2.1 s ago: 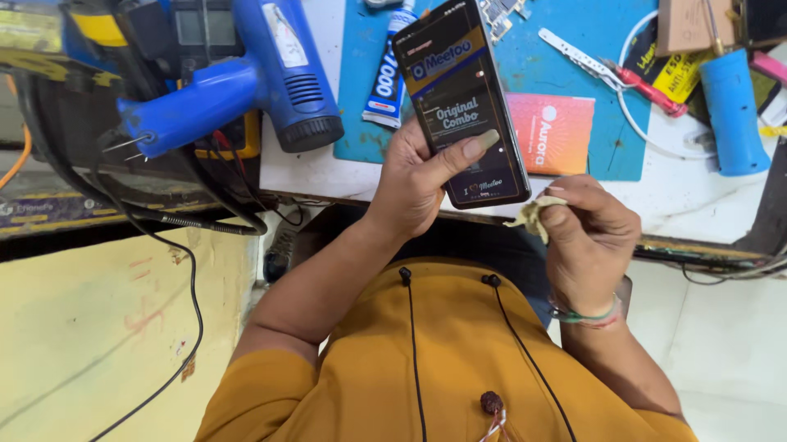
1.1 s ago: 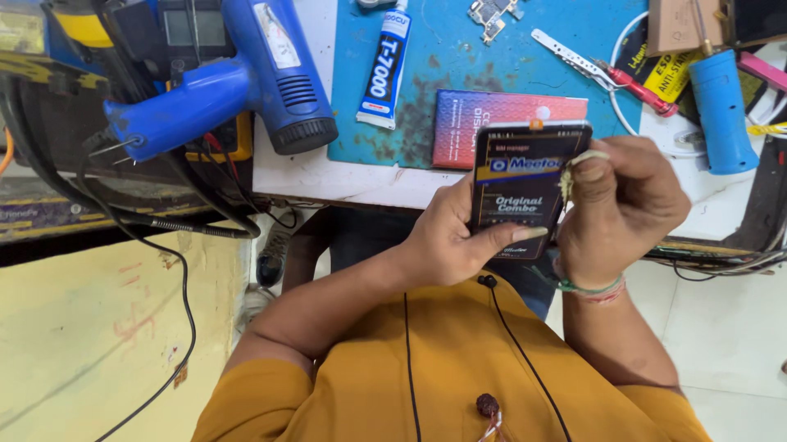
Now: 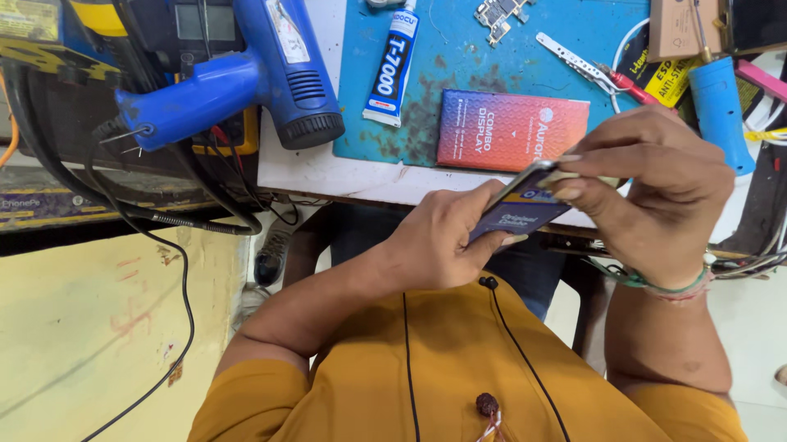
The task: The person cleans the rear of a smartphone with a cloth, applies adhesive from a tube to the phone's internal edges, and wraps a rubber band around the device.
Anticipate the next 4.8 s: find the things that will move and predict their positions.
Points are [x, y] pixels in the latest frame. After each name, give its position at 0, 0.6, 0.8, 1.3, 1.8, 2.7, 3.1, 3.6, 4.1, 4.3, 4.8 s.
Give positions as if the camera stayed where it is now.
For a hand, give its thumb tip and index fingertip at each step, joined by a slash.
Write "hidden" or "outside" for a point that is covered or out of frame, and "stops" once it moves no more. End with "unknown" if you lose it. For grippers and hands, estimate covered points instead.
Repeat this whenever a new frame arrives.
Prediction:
smartphone with iridescent back: [523, 203] [519, 191] [525, 206] [516, 213] [501, 187] [454, 116] [473, 131] [521, 142] stops
stained pale cleaning cloth: [575, 174] [543, 174] [570, 154] [626, 139] [564, 140] [631, 128] [743, 14] stops
clear printed screen film: [519, 215] hidden hidden hidden [500, 195] [455, 124] [471, 134] [518, 144] stops
left hand: [508, 238]/[512, 204] [490, 216]/[497, 193] [477, 222]/[499, 202] [470, 201]/[490, 179] [509, 225]/[515, 182] [477, 155]/[475, 120] [499, 160]/[498, 139] [501, 218]/[516, 226] [573, 284]/[566, 274] [554, 287]/[534, 281] [535, 286]/[541, 161]
right hand: [556, 180]/[575, 162] [554, 143]/[558, 148] [584, 122]/[583, 127] [671, 123]/[657, 115] [589, 139]/[595, 129] [634, 162]/[640, 148] [535, 186]/[534, 172] [587, 118]/[601, 102] [607, 291]/[574, 226] [744, 296]/[645, 163] [573, 213]/[560, 121]

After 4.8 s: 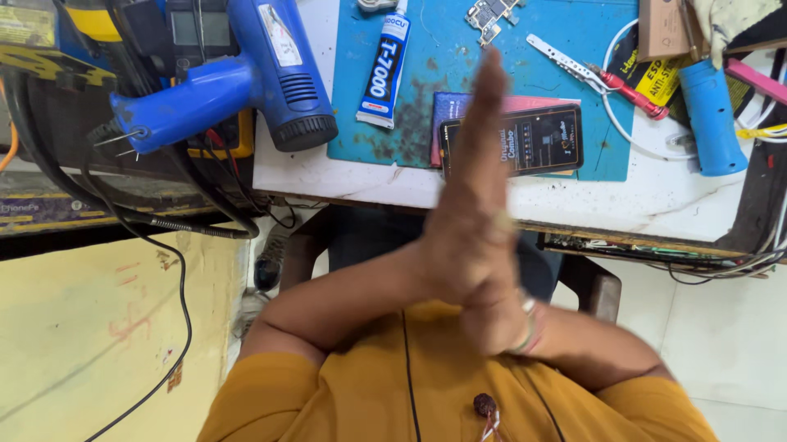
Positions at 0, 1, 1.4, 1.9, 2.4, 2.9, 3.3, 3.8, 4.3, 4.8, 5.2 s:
red rubber band: hidden hidden hidden [485, 224] [568, 201] [579, 174] [576, 172] [577, 171] [573, 173] stops
left hand: [528, 271]/[531, 147] [365, 220]/[372, 209] [395, 188]/[398, 171] [468, 235]/[469, 224] [480, 223]/[489, 215] [445, 156]/[421, 147] [442, 151]/[426, 152] [449, 151]/[428, 155] [449, 146]/[435, 151] stops
right hand: [565, 200]/[552, 113] outside outside [503, 226]/[495, 215] [512, 216]/[595, 139] [529, 176]/[611, 121] [526, 176]/[603, 120] [525, 176]/[601, 120] [522, 176]/[596, 120] [520, 176]/[599, 121] [515, 178]/[593, 121]

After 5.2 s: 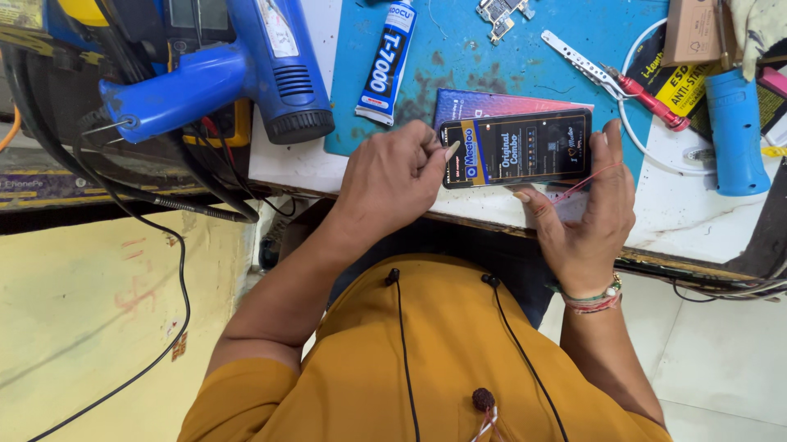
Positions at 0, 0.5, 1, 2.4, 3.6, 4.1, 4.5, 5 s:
smartphone with iridescent back: [515, 149] [516, 148] [515, 138] [532, 148] [522, 208] [517, 221] [511, 225] [487, 231]
red rubber band: [571, 190] [565, 187] [558, 175] hidden [607, 223] [602, 236] [593, 234] [593, 247]
clear printed screen film: [514, 149] [520, 149] [534, 143] outside stops
left hand: [446, 151]/[429, 157] [487, 165]/[471, 163] [550, 168]/[532, 160] [542, 194]/[562, 88] [522, 192]/[538, 157] [505, 203]/[512, 184] [512, 215]/[515, 185] [498, 232]/[498, 215]
right hand: [515, 191]/[601, 137] [510, 192]/[591, 135] [515, 185]/[529, 169] unknown

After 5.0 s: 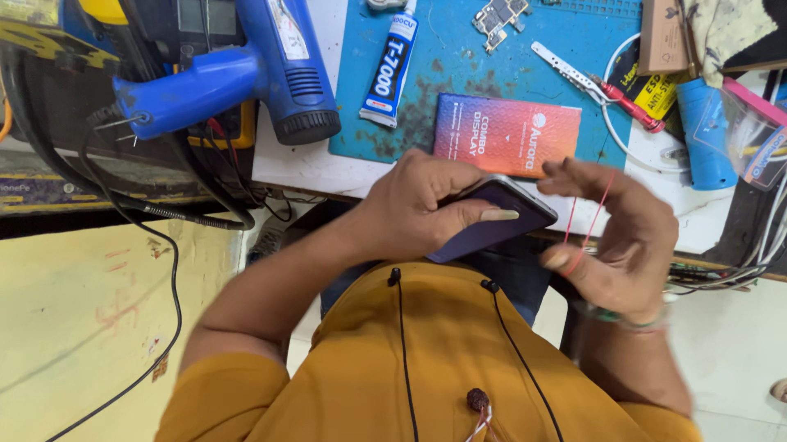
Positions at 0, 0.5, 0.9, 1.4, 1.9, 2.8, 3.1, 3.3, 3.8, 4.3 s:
smartphone with iridescent back: [486, 221] [434, 170] [492, 203] [477, 221] [480, 194] [450, 211] [437, 216] [433, 218] [498, 179] [543, 207]
red rubber band: [587, 227] [474, 134] [538, 168] [526, 182] [516, 136] [519, 213] [504, 222] [500, 222] [528, 119] [491, 253]
left hand: [497, 219]/[496, 205] [454, 139]/[475, 123] [514, 189]/[526, 173] [514, 213]/[525, 209] [499, 156]/[520, 148] [515, 225]/[475, 195] [495, 236]/[460, 200] [487, 234]/[467, 204] [522, 127]/[538, 126] [511, 216]/[529, 192]
right hand: [536, 248]/[557, 180] [562, 232]/[550, 259] [676, 250]/[572, 175] [555, 206]/[536, 136] [620, 234]/[581, 244] [517, 211]/[511, 191] [516, 213]/[514, 205] [517, 187]/[520, 210] [604, 185]/[578, 146] [562, 182]/[585, 125]

